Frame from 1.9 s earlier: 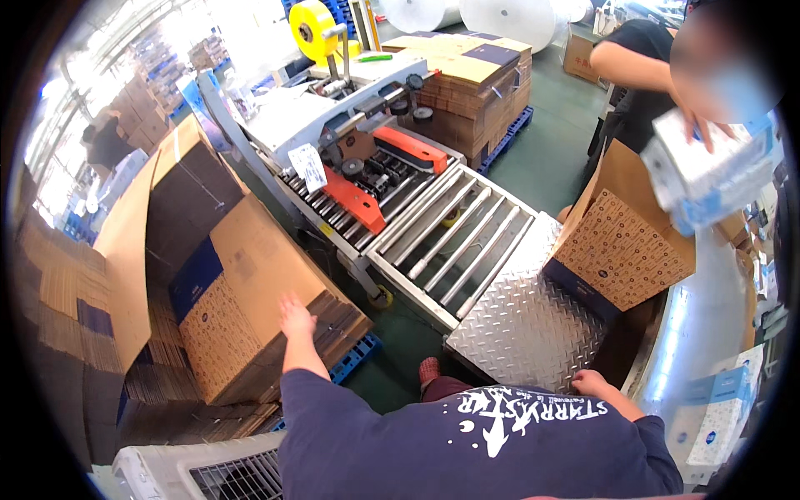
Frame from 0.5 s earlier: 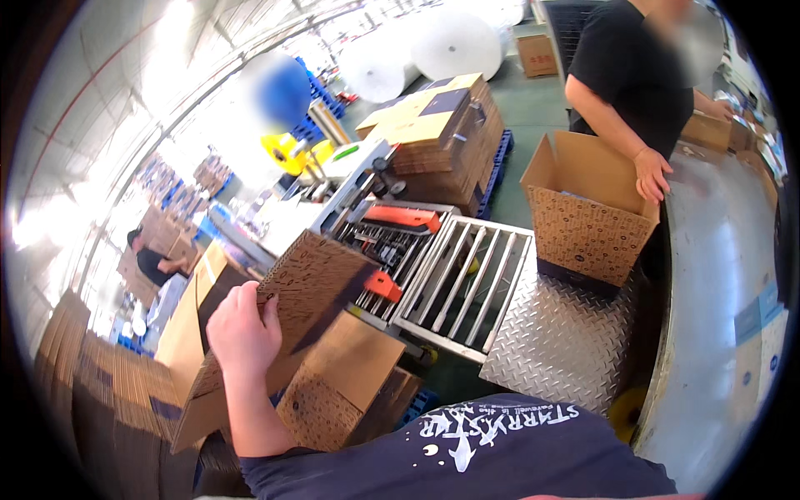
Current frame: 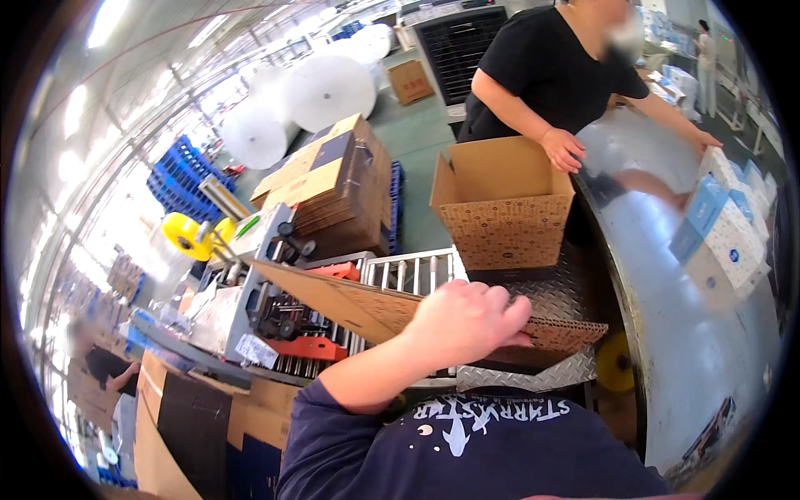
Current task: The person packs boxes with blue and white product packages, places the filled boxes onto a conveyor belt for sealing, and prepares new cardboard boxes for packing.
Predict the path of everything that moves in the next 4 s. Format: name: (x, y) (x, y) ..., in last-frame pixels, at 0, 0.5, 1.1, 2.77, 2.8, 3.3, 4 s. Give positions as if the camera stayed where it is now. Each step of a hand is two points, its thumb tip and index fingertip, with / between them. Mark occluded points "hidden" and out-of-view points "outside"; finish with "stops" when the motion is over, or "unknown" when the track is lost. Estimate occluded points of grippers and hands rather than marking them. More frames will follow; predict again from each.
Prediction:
brown and navy patterned cardboard box: (425, 322) (488, 312) (493, 321) (490, 284) (494, 279) (535, 292) (495, 293)
left hand: (522, 338)/(500, 314) (466, 293)/(461, 273) (376, 277)/(339, 262) (453, 310)/(453, 262) (457, 305)/(451, 257) (426, 335)/(430, 338) (453, 335)/(464, 312)
right hand: (576, 364)/(563, 367) (622, 321)/(613, 317) (562, 334)/(530, 300) (498, 207)/(494, 187) (492, 192)/(494, 174) (607, 238)/(612, 231) (540, 269)/(543, 235)

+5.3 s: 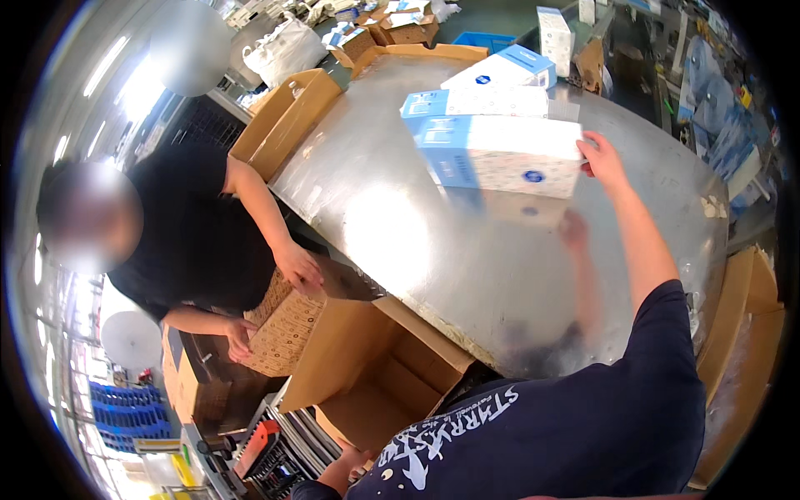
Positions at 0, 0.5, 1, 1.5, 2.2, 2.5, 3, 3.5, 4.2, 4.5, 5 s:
brown and navy patterned cardboard box: (375, 372) (362, 372) (353, 381) (353, 381) (353, 381) (353, 381) (347, 448) (372, 398) (397, 355) stops
blue and white tissue pack: (500, 155) (472, 169) (406, 256) (419, 237) (426, 283) (402, 286) (270, 401) (357, 389) (385, 349) stops
blue and white tissue pack: (475, 104) (473, 113) (436, 189) (453, 177) (456, 259) (443, 315) (274, 487) (380, 420) (407, 370) stops
blue and white tissue pack: (500, 71) (500, 71) (472, 94) (475, 128) (524, 245) (537, 273) (445, 392) (405, 431) (433, 390) stops
blue and white tissue pack: hidden hidden hidden hidden hidden hidden hidden hidden (480, 93) (480, 93) (481, 153)
left hand: (377, 452)/(353, 446) (387, 412)/(384, 408) (416, 271)/(390, 247) (422, 247)/(398, 224) (428, 325)/(423, 289) (437, 385)/(437, 344) (249, 441)/(251, 398) (348, 405)/(339, 385) (391, 374)/(386, 357) (437, 327)/(437, 304) (399, 353)/(394, 352)
right hand: (578, 141)/(581, 137) (511, 120)/(518, 116) (495, 109)/(506, 94) (501, 128)/(500, 114) (551, 196)/(528, 207) (560, 254)/(544, 228) (438, 466)/(436, 447) (431, 440)/(435, 436) (672, 277)/(680, 262) (656, 259)/(655, 255) (468, 173)/(465, 147)

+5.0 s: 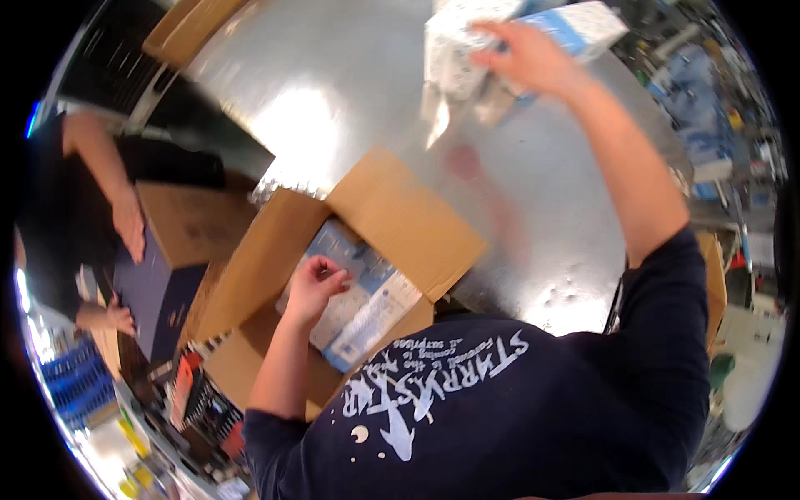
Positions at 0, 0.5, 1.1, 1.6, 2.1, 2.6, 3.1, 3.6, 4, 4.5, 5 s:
brown and navy patterned cardboard box: (344, 287) (344, 287) (344, 287) (344, 287) (344, 287) (344, 287) (344, 287) (344, 287) (300, 379) stops
blue and white tissue pack: (465, 47) (484, 108) (451, 104) (451, 104) (487, 207) (499, 189) (246, 390) (268, 336) (267, 341) (267, 341) hidden
blue and white tissue pack: hidden hidden (474, 46) (512, 75) (555, 169) (584, 209) (289, 418) (304, 355) (305, 358) (305, 358) hidden
blue and white tissue pack: (572, 34) (572, 34) (572, 34) (589, 66) (608, 150) (664, 199) (378, 434) (327, 390) (337, 387) (340, 385) hidden
left hand: (342, 271)/(336, 270) (330, 288)/(327, 290) (318, 285)/(311, 296) (292, 269)/(275, 257) (492, 237)/(465, 171) (525, 277)/(497, 182) (237, 337)/(232, 325) (287, 364)/(267, 339) (272, 414)/(249, 390) (359, 457)/(341, 417) (303, 375)/(259, 375)
right hand: (477, 55)/(474, 29) (474, 89)/(466, 59) (481, 33)/(452, 21) (553, 59)/(556, 47) (596, 229)/(590, 207) (636, 201)/(620, 181) (473, 465)/(438, 458) (323, 403)/(295, 384) (373, 360)/(344, 316) (339, 335)/(329, 323) (297, 309)/(314, 296)

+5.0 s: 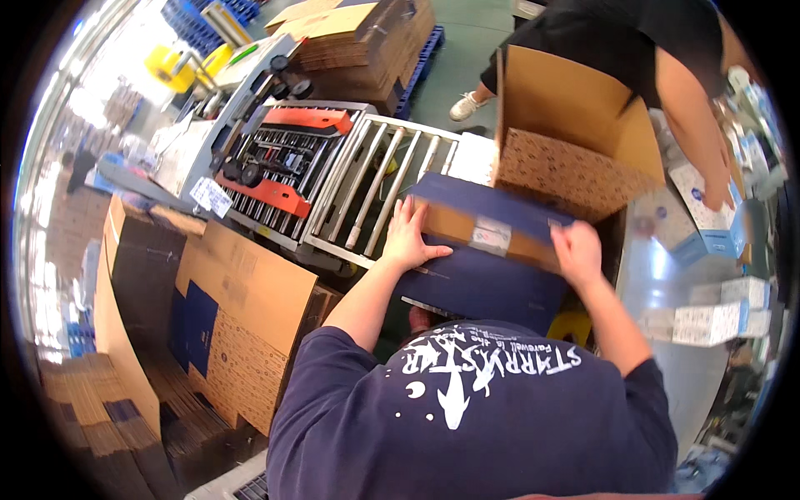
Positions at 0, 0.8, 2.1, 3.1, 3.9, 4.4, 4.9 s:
brown and navy patterned cardboard box: (488, 250) (296, 124) (240, 165) hidden hidden hidden hidden
brown and navy patterned cardboard box: (240, 319) (240, 319) (228, 328) (468, 225) (426, 201) (437, 217) (417, 217)
left hand: (446, 250)/(420, 202) (323, 142)/(308, 124) (253, 335)/(251, 315) (403, 155)/(396, 141) (383, 181)/(345, 125) (277, 213)/(269, 107) (317, 357)/(391, 311)
right hand: (554, 233)/(563, 245) (370, 128)/(397, 119) (439, 259)/(437, 251) (615, 296)/(615, 240) (559, 297)/(536, 259) (609, 244)/(605, 183) (438, 235)/(433, 199)

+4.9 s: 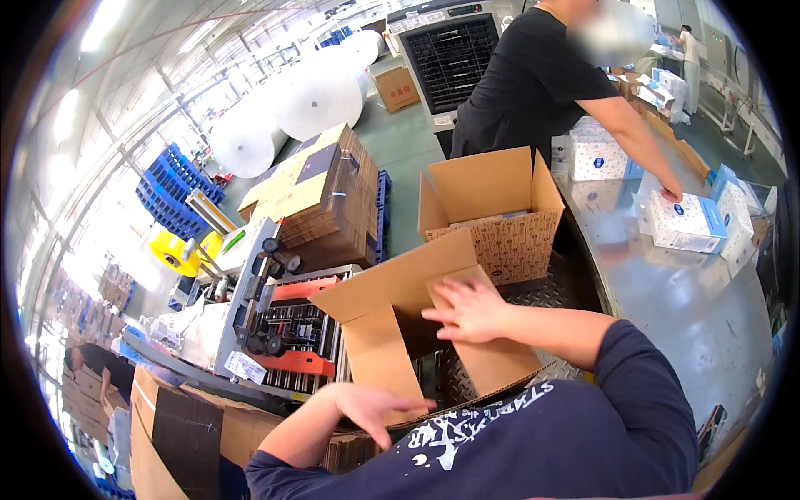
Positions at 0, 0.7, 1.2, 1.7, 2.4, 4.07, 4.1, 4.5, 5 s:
brown and navy patterned cardboard box: (425, 331) (466, 330) (421, 323) (488, 302) (513, 323) (479, 317) stops
blue and white tissue pack: hidden (707, 225) (707, 225) (707, 225) (707, 225) (707, 225) (707, 225) (707, 225) (642, 235)
blue and white tissue pack: hidden hidden hidden hidden (687, 221) (687, 221) (687, 221) (687, 221) (662, 256)
blue and white tissue pack: hidden hidden hidden hidden (738, 203) (738, 203) (736, 205) (724, 215) (708, 250)
left hand: (386, 453)/(433, 402) (378, 374)/(383, 350) (315, 348)/(317, 331) (411, 344)/(408, 322) (460, 369)/(432, 338) (595, 268)/(596, 263) (597, 268)/(598, 262) (618, 221)/(604, 213) (621, 264)/(608, 244)
right hand: (444, 334)/(430, 311) (509, 321)/(501, 294) (544, 265)/(525, 271) (578, 302)/(575, 277) (620, 296)/(621, 274) (719, 207)/(724, 199) (730, 206)/(738, 198) (733, 238)/(739, 211) (707, 298)/(709, 265)

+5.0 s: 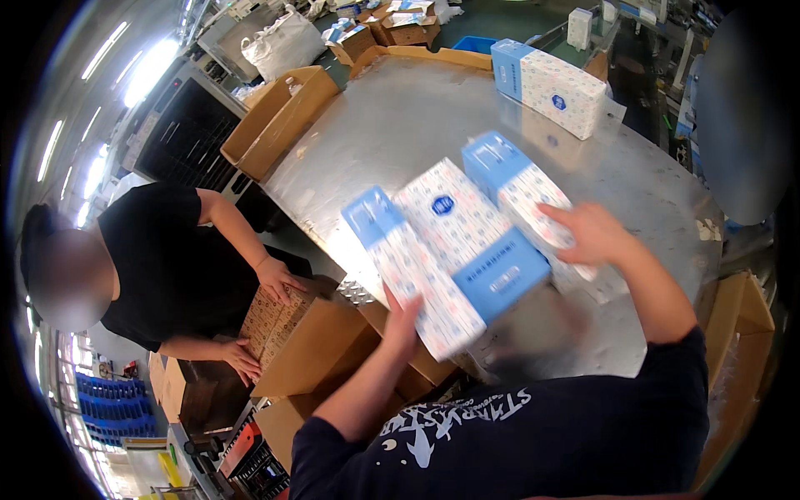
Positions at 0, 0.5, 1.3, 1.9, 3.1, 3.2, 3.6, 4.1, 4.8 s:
blue and white tissue pack: (410, 272) (428, 312) (417, 303) (326, 333) (352, 409) stops
blue and white tissue pack: (472, 237) (473, 258) (465, 266) (417, 303) (374, 429) stops
blue and white tissue pack: (531, 200) (557, 214) (515, 247) (515, 273) (392, 438) stops
left hand: (418, 299)/(396, 277) (442, 337)/(397, 306) (419, 330)/(405, 299) (375, 433)/(366, 402) (355, 392)/(345, 386) (357, 404)/(341, 393) (375, 379)/(377, 374) (353, 411)/(343, 394) (371, 414)/(366, 394)
right hand: (567, 253)/(546, 206) (494, 286)/(496, 243) (519, 244)/(508, 237) (506, 385)/(495, 349) (691, 279)/(700, 270) (690, 276)/(699, 268) (648, 251)/(647, 240) (432, 410)/(413, 401) (476, 349)/(463, 341)

